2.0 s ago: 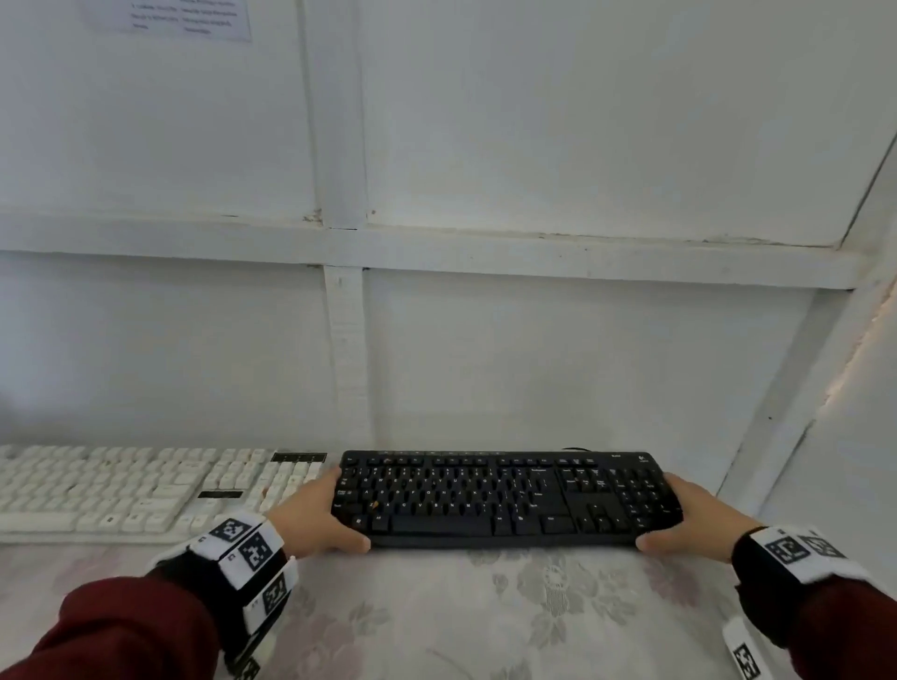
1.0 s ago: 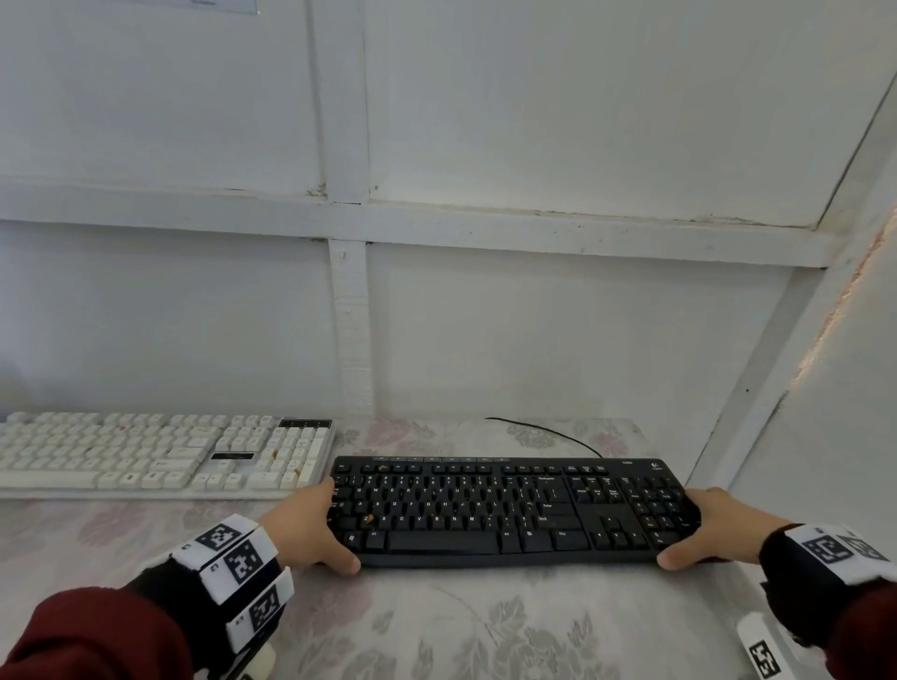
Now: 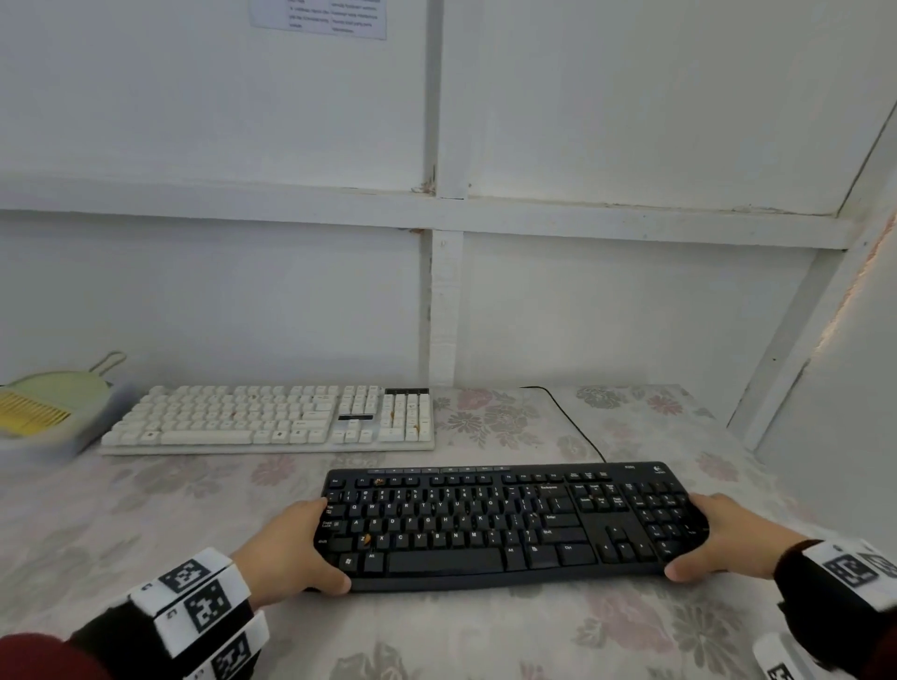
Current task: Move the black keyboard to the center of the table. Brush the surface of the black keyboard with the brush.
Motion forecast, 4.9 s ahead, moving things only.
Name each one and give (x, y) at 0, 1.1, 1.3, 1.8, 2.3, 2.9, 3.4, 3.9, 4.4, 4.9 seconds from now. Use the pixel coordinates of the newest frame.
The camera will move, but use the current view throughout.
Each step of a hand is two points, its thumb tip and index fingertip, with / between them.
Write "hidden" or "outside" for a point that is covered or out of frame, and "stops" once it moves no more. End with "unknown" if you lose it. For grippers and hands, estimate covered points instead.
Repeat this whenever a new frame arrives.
black keyboard: (512, 524) (411, 518) (413, 518) (474, 530) stops
green hand brush with yellow bristles: (49, 398) (49, 398) (49, 398) (49, 398) (49, 398) (44, 404) outside outside outside outside
translucent plastic tub: (53, 432) (53, 432) (53, 432) (53, 432) (53, 432) (75, 440) outside outside outside outside
left hand: (348, 600)/(353, 533) (205, 606)/(218, 530) (206, 594)/(216, 534) (68, 492)/(84, 428) outside outside/(2, 405) outside outside outside outside
right hand: (664, 593)/(661, 524) (540, 585)/(571, 528) (533, 570)/(569, 499) (232, 470)/(279, 412) (16, 435)/(62, 412) (5, 442)/(75, 409) outside outside outside outside

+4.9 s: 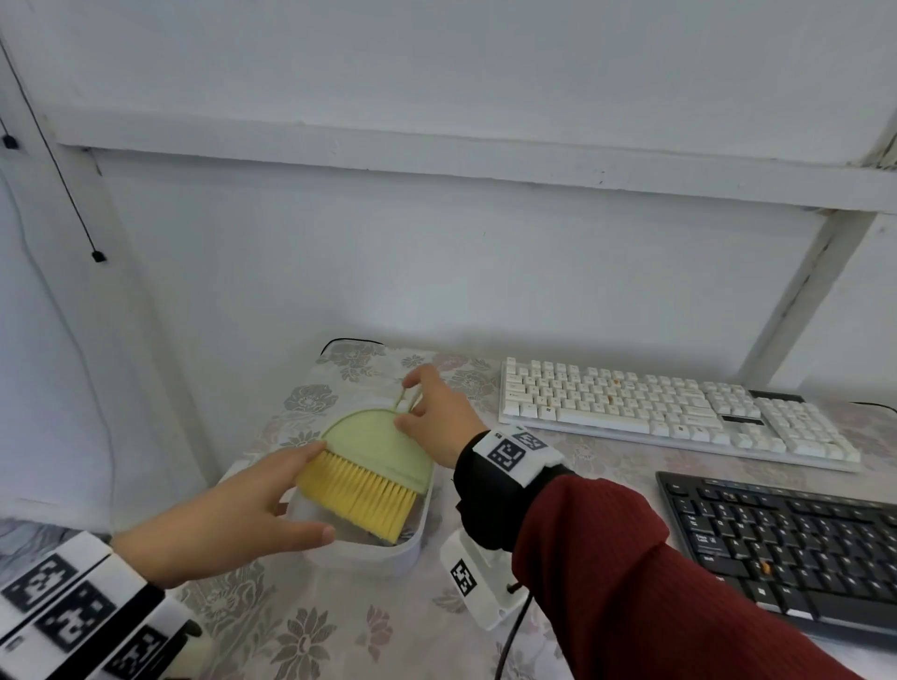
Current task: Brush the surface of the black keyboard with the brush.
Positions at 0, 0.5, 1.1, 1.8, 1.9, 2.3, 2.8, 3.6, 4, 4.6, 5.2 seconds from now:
black keyboard: (813, 550) (813, 550) (778, 548) (753, 544) (749, 544) (744, 545) (740, 539) stops
green hand brush with yellow bristles: (369, 468) (618, 380) outside outside outside outside outside outside outside outside outside
translucent plastic tub: (364, 508) (387, 444) (387, 444) (387, 444) (387, 444) (387, 444) (387, 444) (387, 444) (387, 444) hidden hidden
left hand: (328, 543)/(342, 428) (567, 514)/(525, 395) (809, 585)/(711, 473) (815, 654)/(702, 528) (791, 651)/(686, 526) (794, 657)/(677, 538) (807, 663)/(686, 490) (788, 650)/(673, 491) (798, 648)/(705, 472) (788, 648)/(693, 473) (798, 651)/(696, 473)
right hand: (396, 412)/(401, 383) (647, 335)/(676, 319) outside outside outside outside outside outside outside outside outside

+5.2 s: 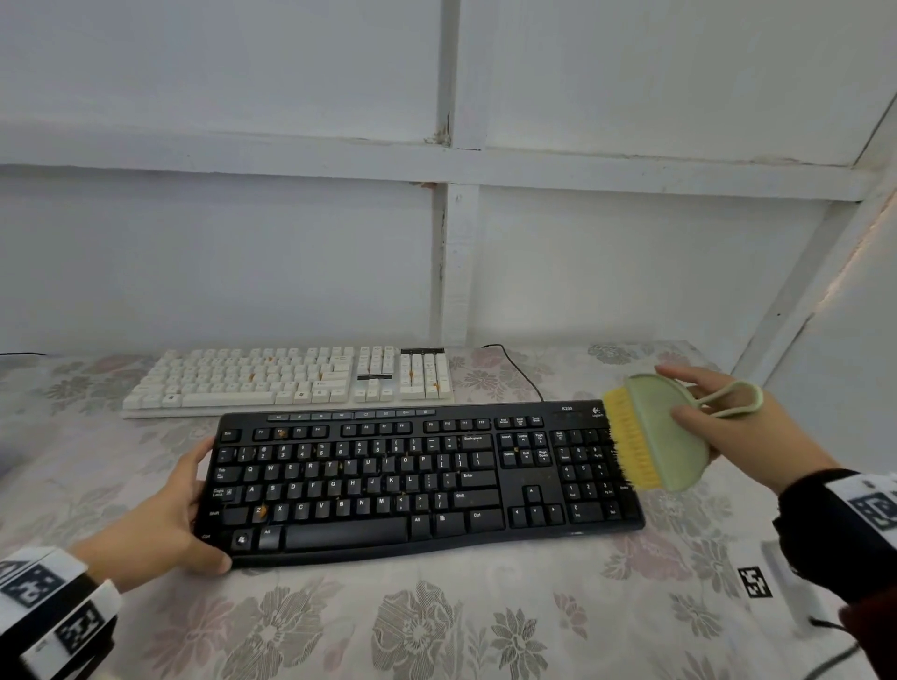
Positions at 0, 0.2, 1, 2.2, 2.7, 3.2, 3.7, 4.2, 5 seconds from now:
green hand brush with yellow bristles: (657, 433) (669, 482) (688, 503) (633, 448) (633, 418) (666, 495) (622, 466) (616, 419) (620, 452)
right hand: (674, 406)/(654, 368) (682, 456)/(654, 422) (700, 464)/(668, 435) (644, 413)/(620, 384) (650, 391)/(629, 356) (674, 452)/(641, 422) (632, 437)/(607, 405) (631, 390)/(606, 352) (630, 420)/(605, 385)

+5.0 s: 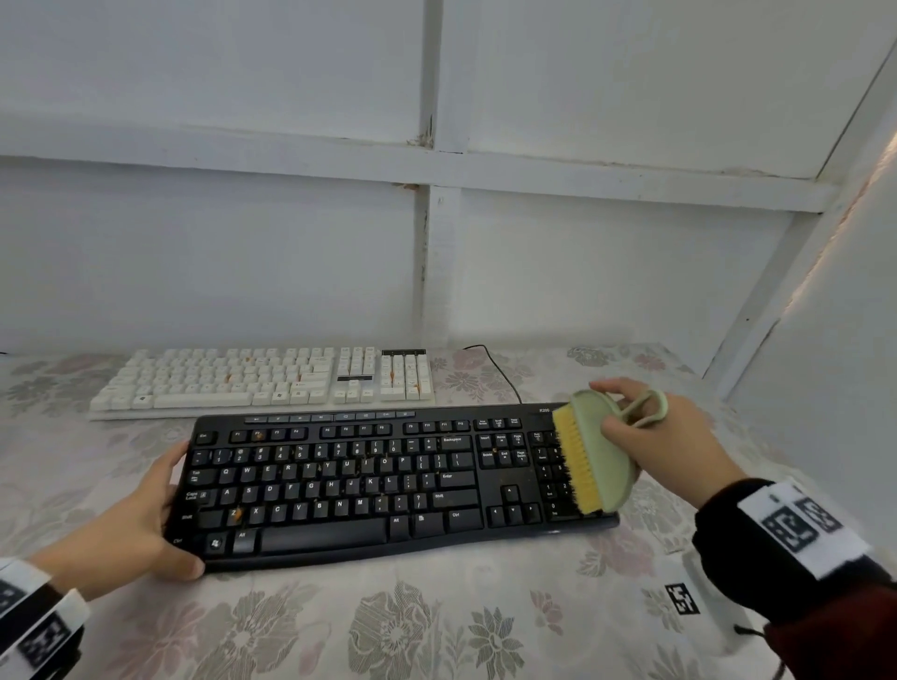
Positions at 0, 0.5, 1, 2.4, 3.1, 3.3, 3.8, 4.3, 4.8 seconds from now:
green hand brush with yellow bristles: (596, 451) (579, 419) (596, 479) (555, 432) (553, 424) (561, 480) (558, 448) (547, 421) (563, 532)
left hand: (195, 590)/(204, 437) (196, 579)/(203, 438) (198, 577)/(206, 437) (203, 579)/(203, 434) stops
right hand: (605, 420)/(581, 386) (591, 390)/(570, 356) (602, 437)/(573, 410) (564, 396)/(544, 365) (563, 392)/(542, 361) (570, 450)/(545, 426) (569, 413)/(547, 384) (562, 389)/(541, 358) (568, 479)/(539, 460)

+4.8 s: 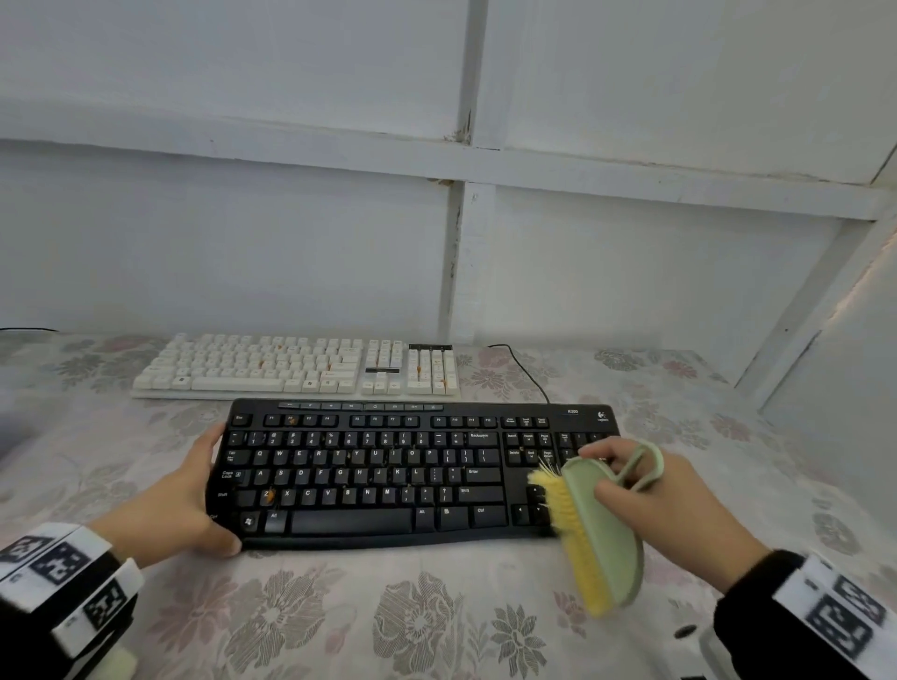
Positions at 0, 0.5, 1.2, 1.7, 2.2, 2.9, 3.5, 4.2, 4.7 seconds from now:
green hand brush with yellow bristles: (591, 534) (572, 462) (573, 473) (555, 437) (562, 452) (570, 452) (555, 456) (550, 508) (535, 494)
right hand: (598, 481)/(570, 460) (582, 427)/(561, 399) (582, 439)/(562, 414) (567, 400)/(548, 373) (575, 410)/(551, 382) (581, 414)/(563, 386) (566, 422)/(546, 391) (550, 457)/(528, 438) (542, 466)/(523, 441)

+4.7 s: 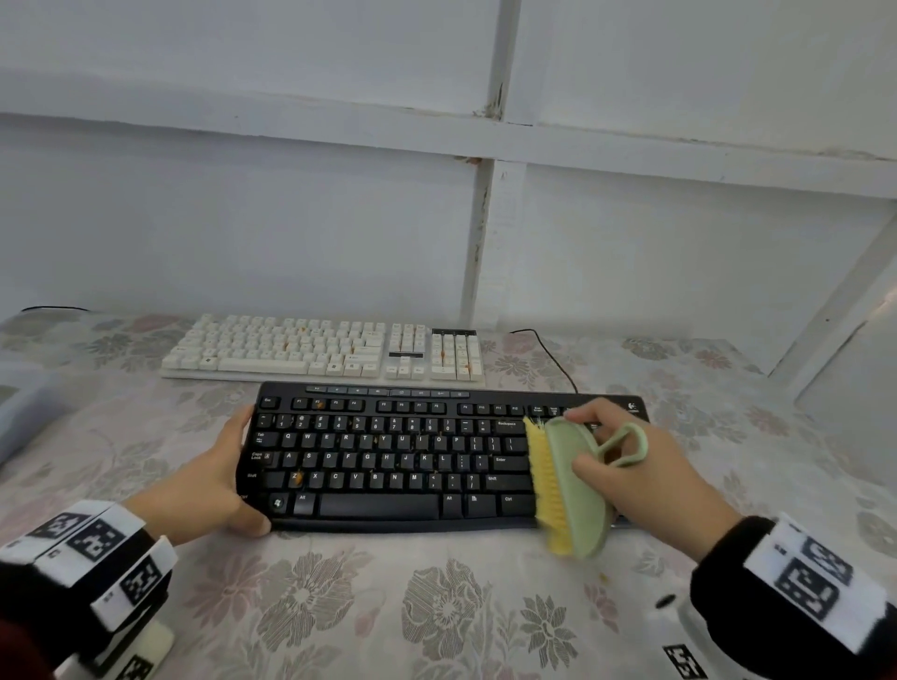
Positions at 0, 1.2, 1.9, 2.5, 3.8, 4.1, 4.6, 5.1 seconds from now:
green hand brush with yellow bristles: (569, 485) (547, 418) (557, 409) (566, 498) (532, 428) (535, 496) (531, 447) (540, 416)
right hand: (577, 457)/(557, 431) (558, 383)/(542, 356) (568, 374)/(558, 346) (574, 459)/(551, 429) (546, 391)/(531, 364) (545, 450)/(519, 425) (546, 413)/(527, 382) (558, 382)/(540, 349)

